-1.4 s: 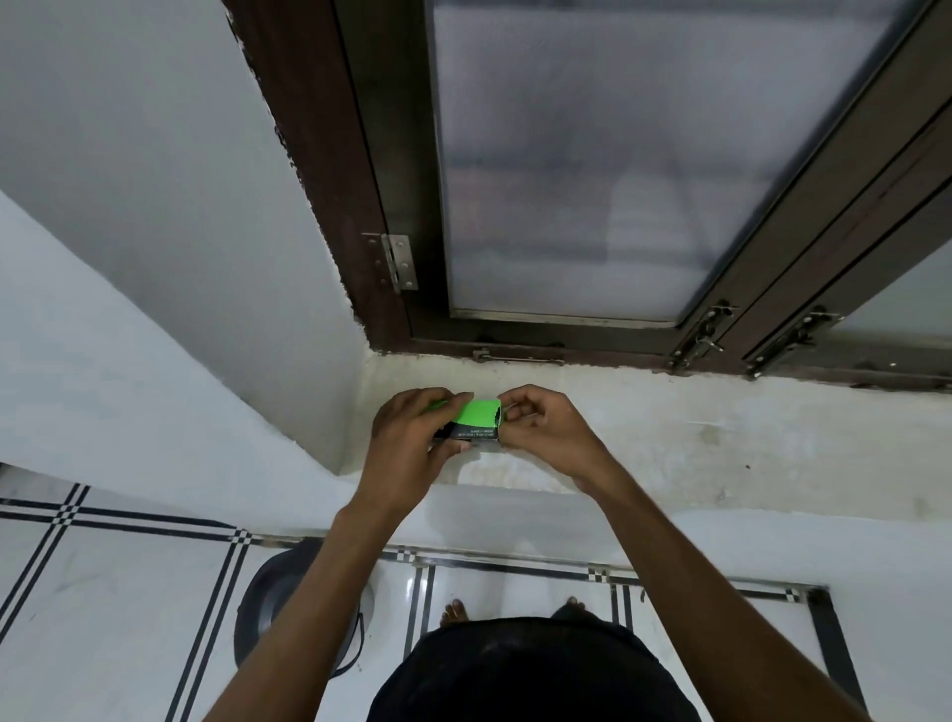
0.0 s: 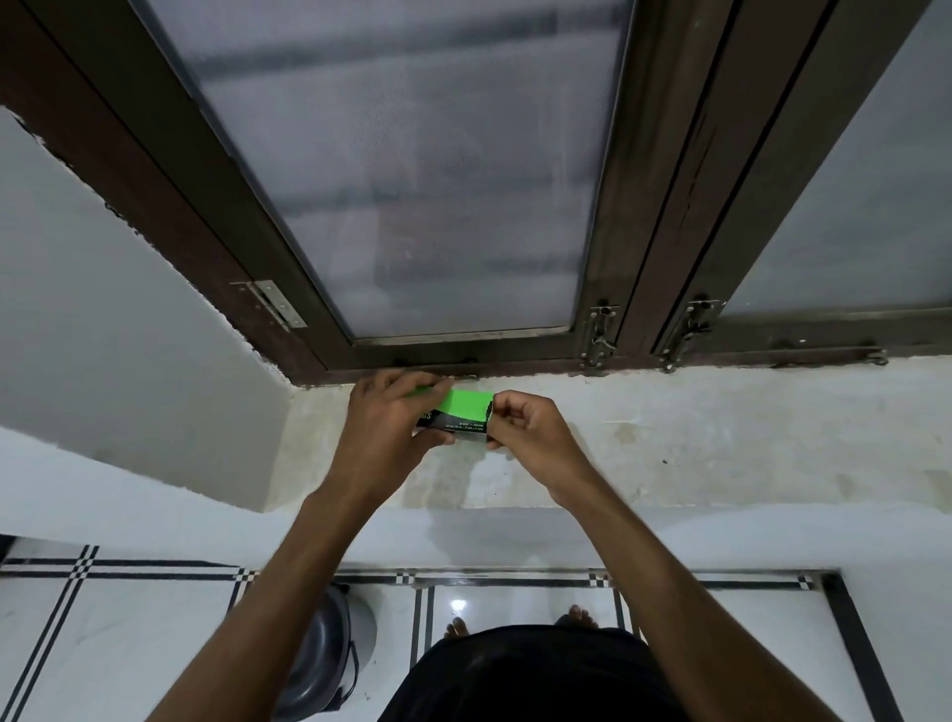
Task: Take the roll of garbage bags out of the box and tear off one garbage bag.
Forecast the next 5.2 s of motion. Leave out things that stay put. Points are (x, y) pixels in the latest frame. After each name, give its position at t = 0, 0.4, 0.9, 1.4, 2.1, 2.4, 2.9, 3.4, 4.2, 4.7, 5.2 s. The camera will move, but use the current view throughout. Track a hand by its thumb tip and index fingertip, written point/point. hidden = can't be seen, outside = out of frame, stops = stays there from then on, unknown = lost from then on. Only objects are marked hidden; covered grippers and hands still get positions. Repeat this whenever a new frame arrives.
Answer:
green and black garbage bag box: (446, 409) (420, 408) (372, 420) (363, 421) stops
roll of black garbage bags: hidden (484, 415) (511, 432) (524, 421) (524, 433) (505, 409) (507, 431) (532, 447) (543, 441) (559, 445) (531, 446)
black garbage bag: hidden hidden hidden hidden hidden (569, 391) (617, 406) (645, 422) (637, 449) (682, 434) (689, 424)
left hand: (443, 442)/(443, 380) (425, 438)/(424, 380) (391, 439)/(376, 389) (461, 445)/(470, 430) (534, 404)/(541, 397) (504, 385)/(530, 385) (517, 406)/(528, 398) (556, 421)/(549, 412) (556, 399)/(580, 415) (577, 424)/(582, 411) (557, 424)/(553, 409)
right hand: (489, 421)/(476, 415) (517, 422)/(509, 425) (544, 426)/(550, 407) (526, 426)/(528, 395) (566, 402)/(556, 417) (606, 370)/(599, 383) (717, 369)/(707, 385) (757, 393)/(766, 366) (606, 397)/(622, 418) (676, 389)/(704, 403) (709, 386)/(734, 396)

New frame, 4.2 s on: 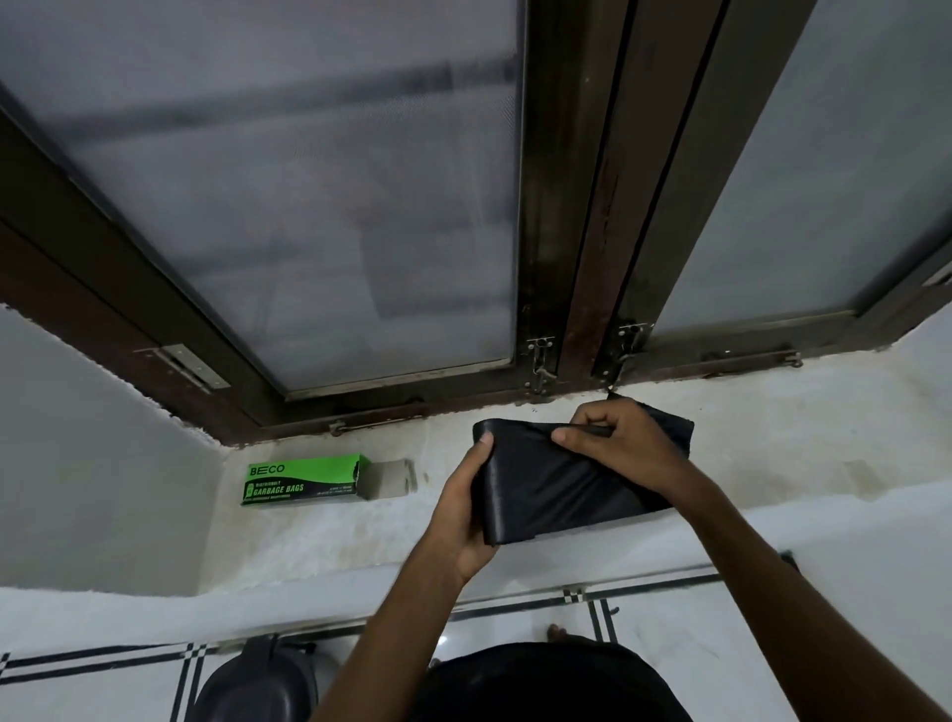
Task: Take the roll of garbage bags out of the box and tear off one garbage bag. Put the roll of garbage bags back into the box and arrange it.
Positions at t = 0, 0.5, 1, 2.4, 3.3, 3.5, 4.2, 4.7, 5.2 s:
green and black garbage bag box: (303, 479) (303, 479) (303, 479) (303, 479) (303, 479) (303, 479) (321, 473) (343, 479) (356, 474)
roll of black garbage bags: (494, 481) (510, 483) (482, 487) (497, 481) (458, 472) (452, 453) (412, 469) (424, 470) (398, 469)
black garbage bag: (588, 476) (629, 454) (635, 444) (672, 452) (673, 443) stops
left hand: (502, 437)/(529, 448) (525, 461)/(530, 444) (506, 463)/(502, 444) (510, 460)/(502, 436) (461, 439)/(456, 430) (448, 429)/(428, 408) (329, 507)/(318, 445) (353, 510)/(337, 457) (370, 500)/(349, 454)
right hand: (551, 429)/(569, 449) (618, 413)/(645, 424) (649, 405)/(672, 412) (530, 449)/(545, 448) (565, 409)/(562, 396) (489, 462)/(479, 436) (418, 488)/(423, 450) (429, 493)/(419, 446) (410, 471)/(420, 433)

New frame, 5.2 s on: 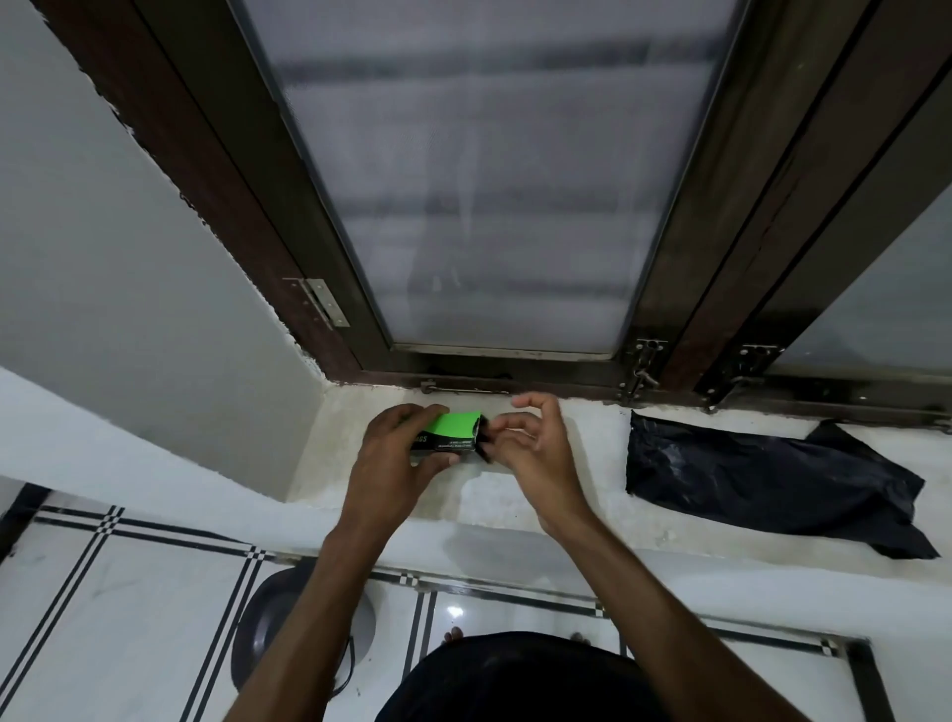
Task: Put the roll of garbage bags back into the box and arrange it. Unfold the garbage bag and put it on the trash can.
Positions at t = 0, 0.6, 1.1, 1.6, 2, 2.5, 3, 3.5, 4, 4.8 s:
green and black garbage bag box: (440, 432) (436, 428) (442, 435) (444, 437) (417, 435) (413, 433) (402, 436) stops
black garbage bag: (776, 481) (776, 481) (776, 481) (776, 481) (776, 481) (776, 481) (776, 481) (765, 477) (764, 590) outside
left hand: (449, 458)/(438, 412) (447, 454)/(437, 407) (447, 461)/(436, 413) (448, 466)/(441, 416) (418, 470)/(414, 419) (439, 457)/(413, 398) (676, 474)/(687, 466) (738, 526)/(746, 521) (762, 664)/(754, 573) outside
right hand: (493, 441)/(509, 407) (521, 419)/(506, 416) (492, 429)/(496, 421) (485, 450)/(494, 427) (477, 467)/(459, 421) (522, 444)/(505, 427) (919, 480)/(899, 449) (864, 475)/(876, 479) (808, 628)/(815, 609) outside

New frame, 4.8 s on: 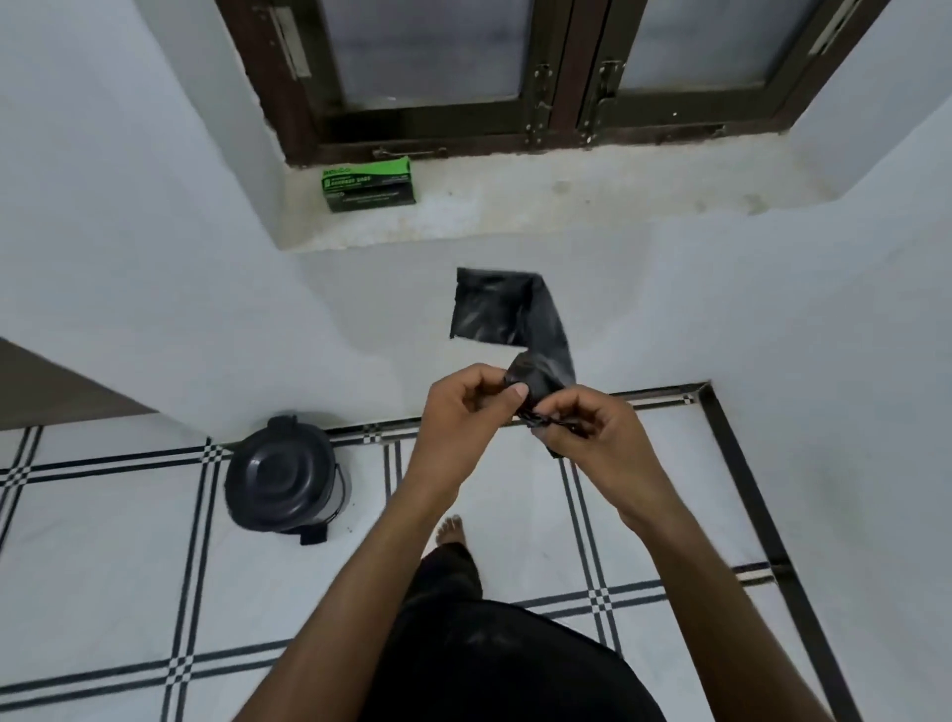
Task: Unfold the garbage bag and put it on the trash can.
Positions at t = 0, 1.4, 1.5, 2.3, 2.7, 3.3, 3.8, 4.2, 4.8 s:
black garbage bag: (524, 327) outside outside outside (55, 564) outside outside outside outside
left hand: (521, 390)/(521, 393) outside outside outside (77, 535)/(55, 539) outside/(7, 492) outside outside outside
right hand: (535, 430)/(535, 414) outside outside (39, 527)/(48, 528) (62, 481)/(80, 499) outside/(18, 471) (73, 476)/(57, 471) (128, 451)/(70, 453) (71, 430)/(110, 423)

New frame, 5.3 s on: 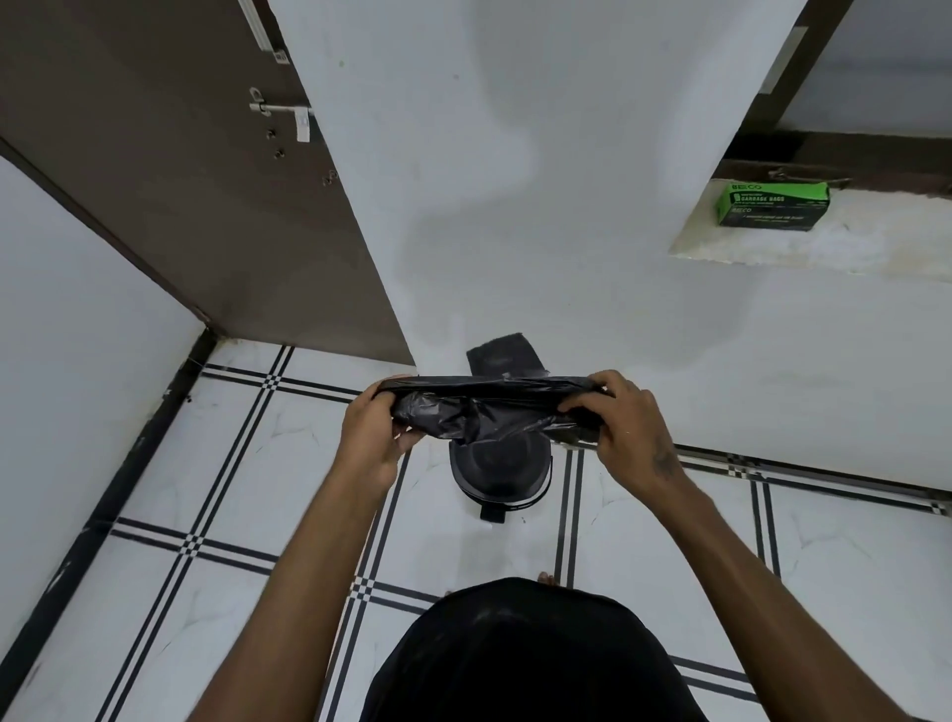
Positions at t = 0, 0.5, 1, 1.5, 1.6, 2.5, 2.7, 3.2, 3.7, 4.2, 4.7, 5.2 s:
black garbage bag: (495, 405) (524, 424) (485, 445) (511, 428) (503, 419) (492, 401) (513, 393) (488, 434) (469, 380) (408, 486) (413, 484) (431, 461)
left hand: (398, 401)/(417, 380) (442, 408)/(435, 418) (393, 387)/(410, 382) (397, 421)/(398, 418) (375, 424)/(388, 412) (356, 383)/(361, 365) (392, 393)/(396, 371) (362, 387)/(369, 391) (325, 383)/(337, 371) (274, 460)/(284, 449) (296, 480)/(305, 453) (335, 426)/(333, 408)
right hand: (610, 425)/(565, 407) (615, 390)/(617, 393) (610, 453)/(566, 424) (652, 430)/(619, 404) (645, 434)/(603, 418) (641, 430)/(602, 403) (639, 419)/(636, 394) (613, 457)/(585, 453) (610, 360)/(591, 341) (538, 477)/(517, 475) (543, 461)/(534, 457) (541, 457)/(535, 464)

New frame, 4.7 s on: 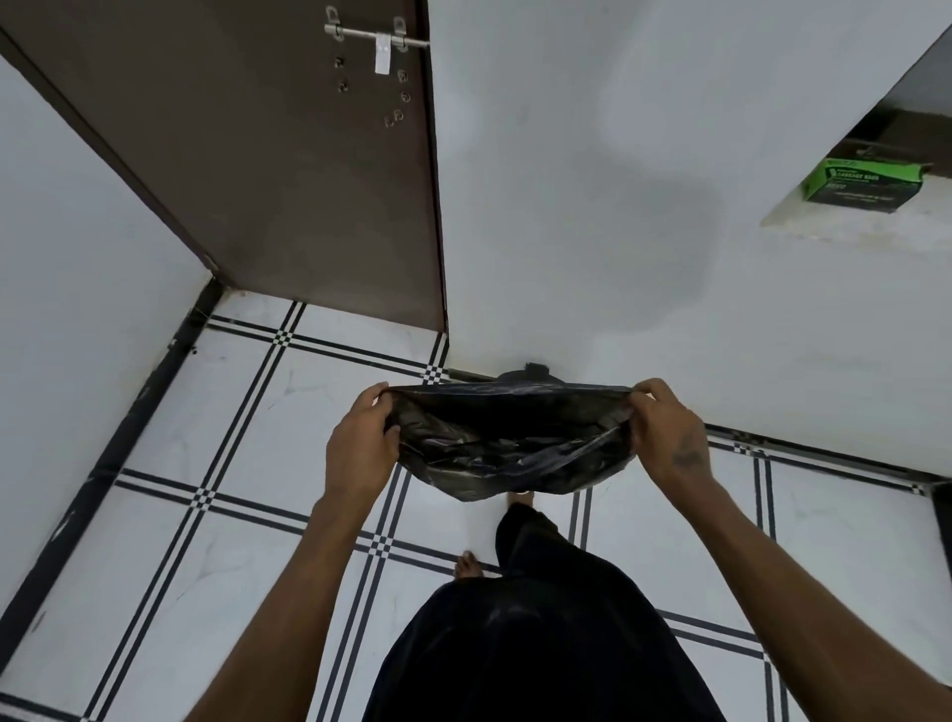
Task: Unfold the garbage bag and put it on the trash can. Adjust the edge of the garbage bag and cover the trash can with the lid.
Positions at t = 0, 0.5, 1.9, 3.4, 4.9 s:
black garbage bag: (510, 438) (522, 417) (524, 427) (528, 404) (527, 413)
left hand: (389, 430)/(395, 403) (431, 376)/(423, 359) (482, 436)/(484, 437) (477, 415)/(480, 411) (483, 447)/(479, 440)
right hand: (642, 421)/(632, 417) (628, 419)/(618, 425) (553, 454)/(549, 443) (579, 433)/(573, 427) (570, 463)/(578, 450)

